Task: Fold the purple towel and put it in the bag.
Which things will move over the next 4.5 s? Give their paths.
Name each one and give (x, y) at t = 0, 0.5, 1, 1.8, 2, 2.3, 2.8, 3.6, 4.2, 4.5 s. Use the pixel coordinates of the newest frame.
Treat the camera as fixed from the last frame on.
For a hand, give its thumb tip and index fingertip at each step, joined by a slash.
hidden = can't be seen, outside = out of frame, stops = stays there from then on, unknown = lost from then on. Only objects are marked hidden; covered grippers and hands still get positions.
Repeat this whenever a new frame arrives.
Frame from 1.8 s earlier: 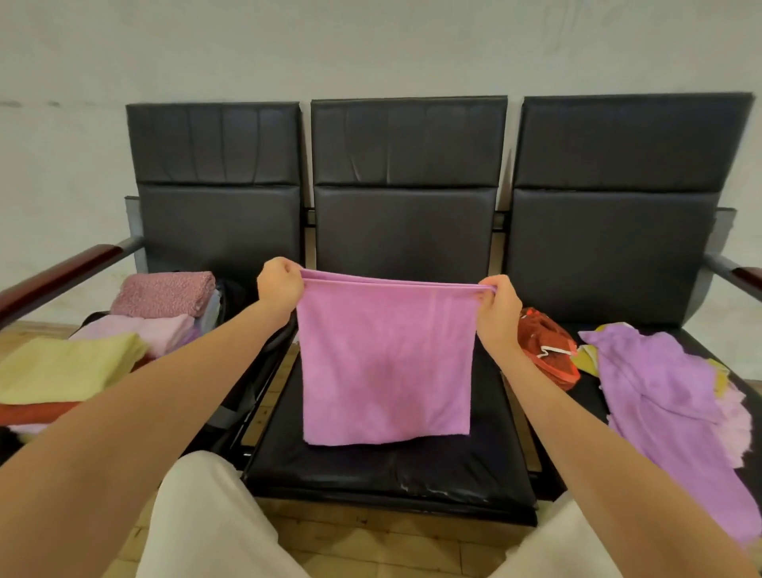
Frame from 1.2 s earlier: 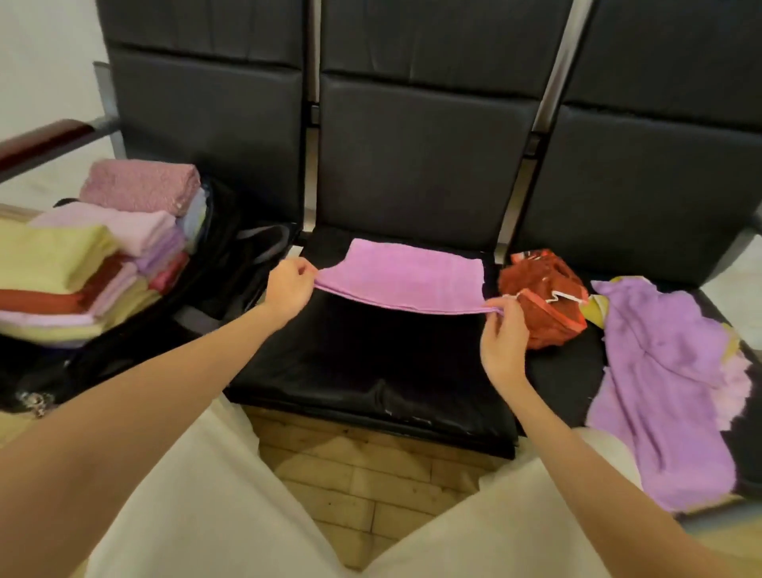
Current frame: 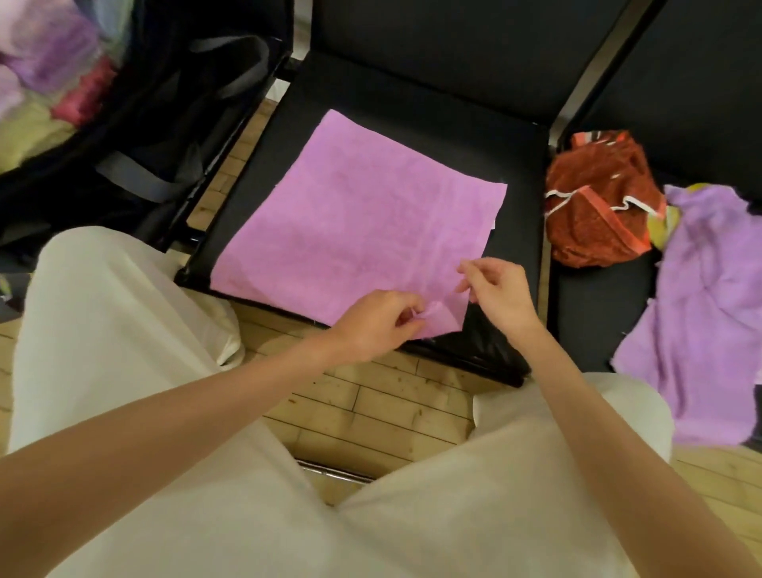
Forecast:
purple towel: (363, 226) (360, 223) (378, 246) (318, 240) (320, 234) (347, 239) (363, 233) (377, 271) stops
left hand: (424, 319)/(420, 322) (405, 317)/(399, 321) (408, 341)/(401, 345) (257, 272)/(253, 252) (280, 285)/(289, 269) (282, 302)/(297, 285) (313, 326)/(299, 296) (342, 258)/(324, 261) (334, 332)/(345, 289) (317, 315)/(323, 303)
right hand: (463, 262)/(456, 275) (485, 206)/(506, 203) (494, 183)/(497, 188) (355, 158)/(355, 159) (354, 240)/(349, 235) (372, 348)/(354, 320) (373, 293)/(376, 291) (422, 272)/(434, 281) (397, 345)/(396, 292) (401, 320)/(394, 292)

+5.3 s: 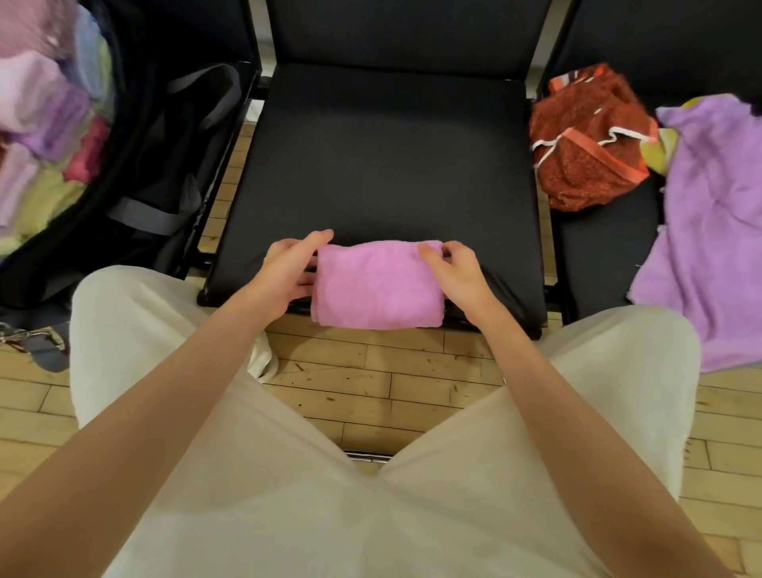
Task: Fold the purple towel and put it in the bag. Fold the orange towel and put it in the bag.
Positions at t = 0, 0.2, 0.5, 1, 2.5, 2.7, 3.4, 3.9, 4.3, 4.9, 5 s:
purple towel: (379, 284) (379, 285) (382, 284) (356, 255) (7, 72) outside stops
orange patterned towel: (592, 138) (592, 138) (592, 138) (592, 138) (592, 138) (592, 138) (592, 138) (576, 152) (583, 160) (441, 104) (415, 130)
left hand: (333, 237)/(324, 245) (341, 255)/(318, 240) (347, 257)/(320, 273) (300, 239)/(289, 252) outside outside (533, 184)/(546, 148) (624, 151)/(596, 135) (619, 126)/(608, 128) outside outside/(378, 2)
right hand: (421, 246)/(425, 259) (414, 258)/(433, 251) (413, 263)/(442, 267) (379, 237)/(401, 232) (27, 85)/(24, 70) (183, 137)/(196, 136) (635, 212)/(650, 160) (597, 217)/(606, 199) (658, 184)/(652, 183) (534, 70)/(520, 65) (514, 85)/(494, 83)

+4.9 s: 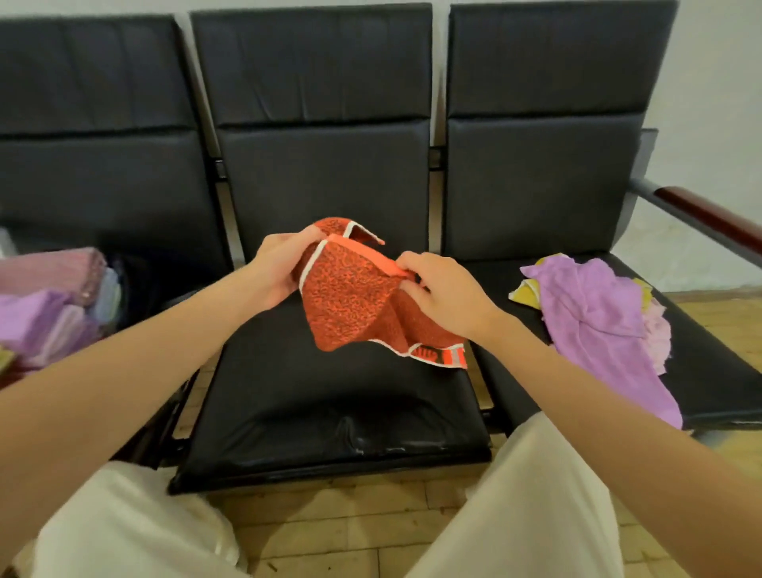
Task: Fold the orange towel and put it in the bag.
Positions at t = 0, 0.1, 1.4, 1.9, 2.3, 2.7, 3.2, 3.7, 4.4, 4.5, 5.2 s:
orange patterned towel: (363, 292) (349, 310) (352, 374) (366, 386) (383, 388) (379, 336) (342, 386) (333, 394) (312, 384) (318, 391) (270, 316)
left hand: (331, 237)/(330, 244) (311, 246)/(308, 254) (310, 330)/(317, 319) (332, 361)/(334, 359) (305, 354)/(307, 354) (348, 219)/(348, 228) (264, 294)/(275, 296) (235, 321)/(251, 319) (172, 350)/(157, 352) (157, 389)/(153, 388) (25, 194)/(37, 194)
right hand: (399, 277)/(392, 275) (390, 285)/(381, 285) (349, 279)/(343, 284) (398, 286)/(390, 291) (481, 293)/(474, 294) (453, 270)/(448, 262) (419, 332)/(408, 329) (372, 449)/(353, 454) (382, 364)/(387, 367) (383, 346)/(388, 351) (396, 250)/(395, 248)

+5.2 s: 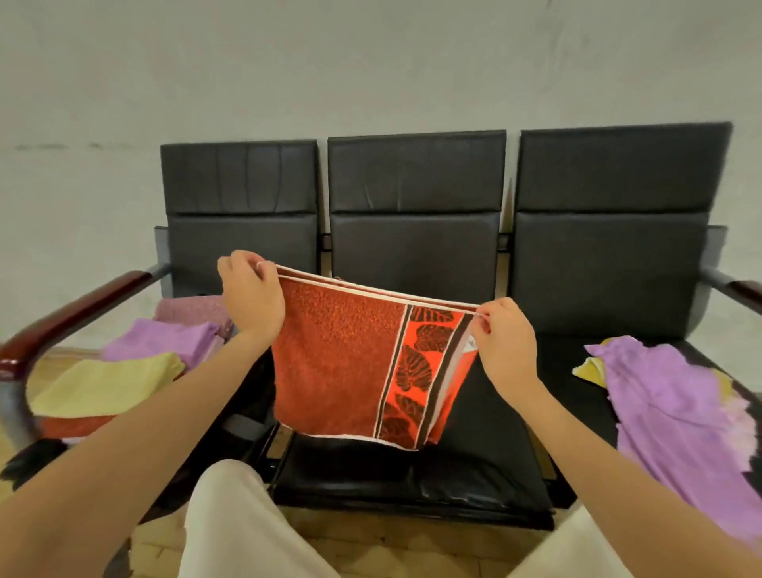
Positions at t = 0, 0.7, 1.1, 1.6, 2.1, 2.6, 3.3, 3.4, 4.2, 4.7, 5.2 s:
orange patterned towel: (363, 360) (405, 342) (423, 323) (412, 422) (404, 419) (397, 411) (410, 434) (405, 434) (382, 444) (399, 438) (408, 424)
left hand: (257, 262)/(258, 261) (309, 257)/(319, 265) (333, 303)/(343, 306) (314, 451)/(313, 456) (430, 492)/(422, 466) (451, 444)/(445, 446) (431, 473)/(431, 484) (413, 470)/(417, 479) (342, 466)/(326, 468) (354, 498)/(367, 473) (359, 496)/(369, 468)
right hand: (477, 316)/(476, 315) (505, 278)/(508, 279) (520, 322)/(518, 317) (486, 476)/(476, 478) (475, 473)/(473, 461) (494, 421)/(503, 426) (477, 373)/(477, 376) (457, 365)/(458, 366) (389, 413)/(390, 404) (431, 523)/(403, 495) (424, 469)/(422, 468)

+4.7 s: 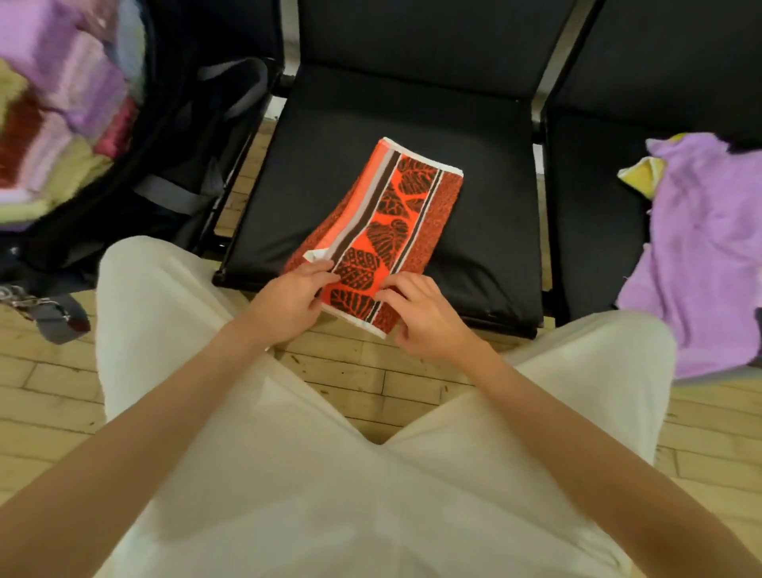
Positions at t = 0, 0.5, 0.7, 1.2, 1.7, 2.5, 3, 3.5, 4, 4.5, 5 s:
orange patterned towel: (383, 236) (404, 223) (414, 238) (408, 256) (405, 255) (411, 269) (394, 264) (343, 214) outside outside outside
left hand: (322, 296)/(340, 270) (328, 295)/(342, 266) (355, 272)/(362, 265) (362, 245)/(347, 240) (367, 300)/(375, 262) (359, 244)/(363, 235) (360, 248)/(324, 242) (306, 197)/(287, 194) outside outside outside
right hand: (408, 327)/(380, 298) (411, 277)/(408, 275) (448, 251)/(442, 252) (452, 253)/(457, 262) (449, 286)/(429, 262) (455, 257)/(458, 261) (427, 263)/(444, 257) (386, 221)/(401, 219) (139, 8)/outside outside outside

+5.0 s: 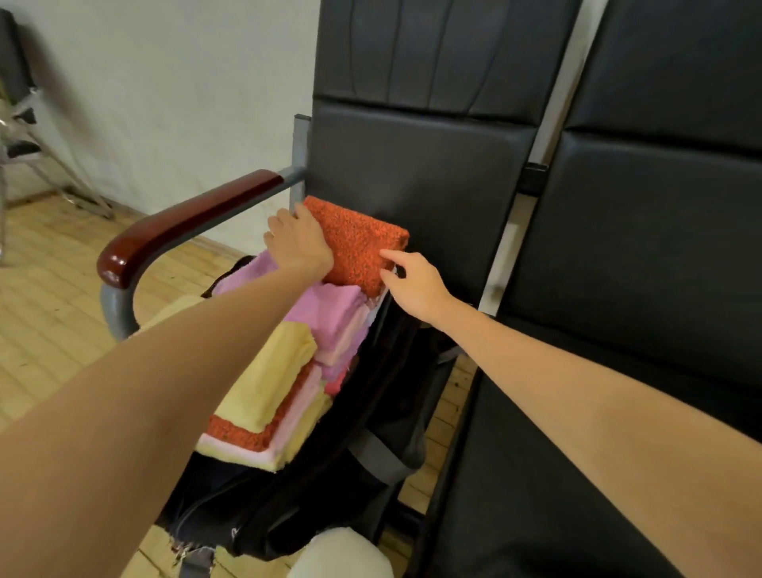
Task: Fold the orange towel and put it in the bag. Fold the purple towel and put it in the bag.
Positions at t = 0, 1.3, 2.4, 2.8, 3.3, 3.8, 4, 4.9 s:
orange patterned towel: (355, 244) hidden hidden (451, 293) stops
left hand: (308, 238)/(298, 216) outside outside outside (568, 460)/(552, 428) outside/(630, 550) (707, 536)/(711, 539) outside
right hand: (382, 270)/(381, 250) outside outside outside outside outside outside outside

